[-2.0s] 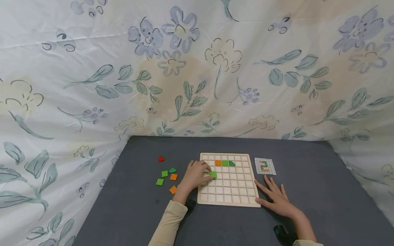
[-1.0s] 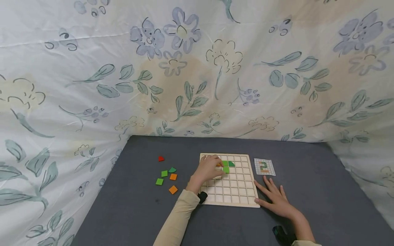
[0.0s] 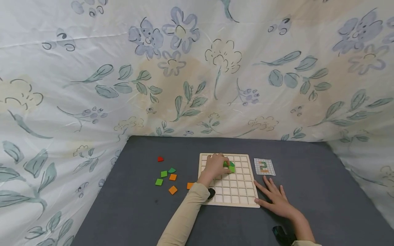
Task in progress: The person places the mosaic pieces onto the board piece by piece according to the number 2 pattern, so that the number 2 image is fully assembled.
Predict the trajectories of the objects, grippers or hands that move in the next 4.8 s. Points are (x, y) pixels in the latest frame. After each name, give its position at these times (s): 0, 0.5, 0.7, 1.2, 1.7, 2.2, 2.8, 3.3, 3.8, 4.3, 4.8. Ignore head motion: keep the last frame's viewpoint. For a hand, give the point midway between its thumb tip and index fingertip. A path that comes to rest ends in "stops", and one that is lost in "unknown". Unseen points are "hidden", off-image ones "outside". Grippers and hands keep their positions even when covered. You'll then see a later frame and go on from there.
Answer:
left hand: (232, 170) (232, 171) (232, 170) (231, 170) (224, 169) (215, 168) (203, 167) unknown

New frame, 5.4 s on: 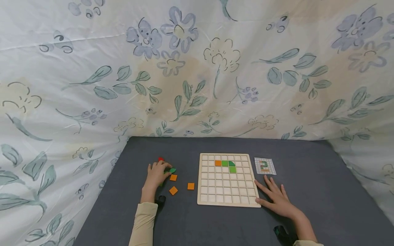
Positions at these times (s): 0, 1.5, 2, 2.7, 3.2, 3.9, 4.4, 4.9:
dark green quarter-circle tile: (173, 170) (196, 172) (204, 172) (216, 174) (225, 176) (233, 176) stops
left hand: (173, 171) (196, 174) (204, 175) (217, 176) (226, 179) (234, 178) stops

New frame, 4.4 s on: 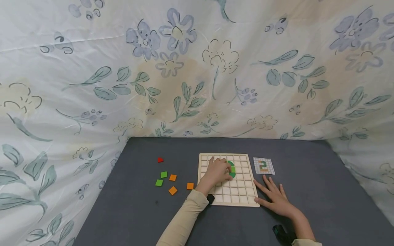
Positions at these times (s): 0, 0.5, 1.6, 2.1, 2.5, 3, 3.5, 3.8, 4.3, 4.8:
left hand: (234, 176) (233, 176) (221, 174) (211, 173) (203, 172) (192, 172) (180, 172) (174, 172) (164, 175) (164, 175)

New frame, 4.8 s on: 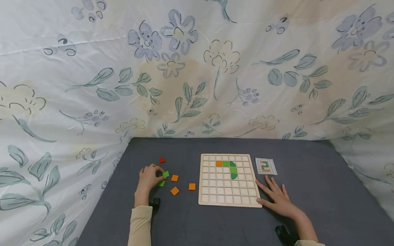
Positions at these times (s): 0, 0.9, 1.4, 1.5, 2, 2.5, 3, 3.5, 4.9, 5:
light green square tile: (166, 174) (176, 172) (185, 172) (187, 172) (196, 174) (202, 175) (210, 175) (218, 175) (227, 176) (227, 176)
left hand: (165, 176) (177, 174) (185, 174) (187, 174) (196, 176) (203, 176) (211, 177) (220, 177) (227, 177) (226, 177)

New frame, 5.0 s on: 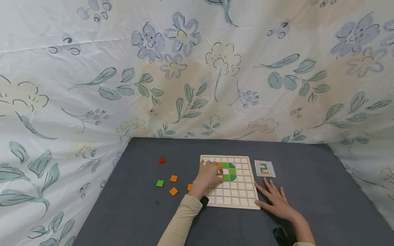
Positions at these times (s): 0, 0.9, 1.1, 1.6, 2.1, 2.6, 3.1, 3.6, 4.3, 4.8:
small red tile: (162, 161) (162, 161) (162, 161) (162, 161) (162, 161) (162, 161) (162, 160) (162, 161) (166, 162) (172, 163)
left hand: (225, 178) (202, 173) (197, 172) (185, 169) (174, 166) (163, 162) (161, 161) (162, 162) (166, 164) (172, 165)

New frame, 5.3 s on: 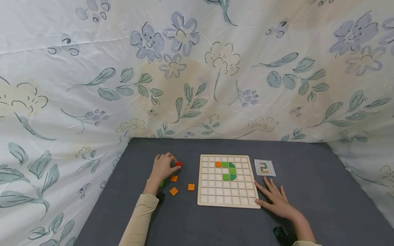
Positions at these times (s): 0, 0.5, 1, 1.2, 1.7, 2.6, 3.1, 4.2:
small red tile: (179, 165) (186, 165) (193, 167) (197, 167) (205, 170) (213, 174) (215, 176) (219, 177)
left hand: (179, 167) (187, 168) (195, 169) (198, 170) (205, 172) (215, 178) (216, 179) (219, 179)

